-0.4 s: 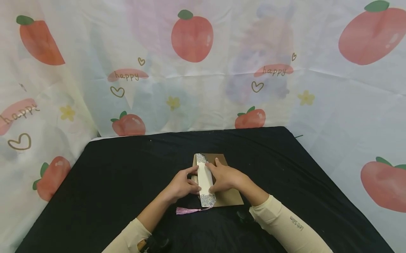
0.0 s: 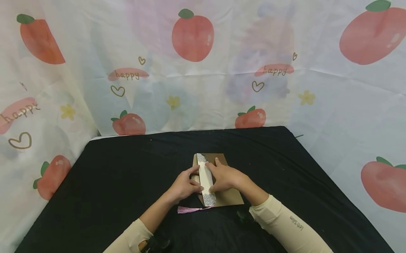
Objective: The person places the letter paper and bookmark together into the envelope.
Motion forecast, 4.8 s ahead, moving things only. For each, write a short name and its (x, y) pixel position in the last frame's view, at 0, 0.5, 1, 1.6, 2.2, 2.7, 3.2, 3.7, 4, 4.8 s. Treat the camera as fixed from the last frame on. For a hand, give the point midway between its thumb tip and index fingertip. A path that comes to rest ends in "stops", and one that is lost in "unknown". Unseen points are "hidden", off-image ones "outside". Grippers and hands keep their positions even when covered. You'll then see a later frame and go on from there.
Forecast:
left hand: (209, 177) (210, 177) (211, 178) (212, 180) (214, 180) (214, 181) (214, 181) (215, 182) (215, 183) (210, 180)

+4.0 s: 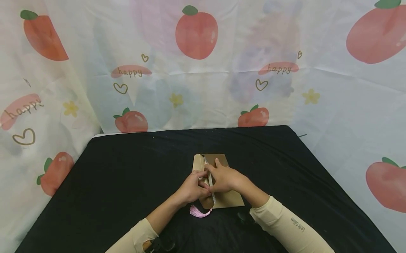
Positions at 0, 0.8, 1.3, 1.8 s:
left hand: (217, 182) (212, 179) (210, 180) (204, 167)
right hand: (213, 177) (217, 178) (220, 183) (220, 161)

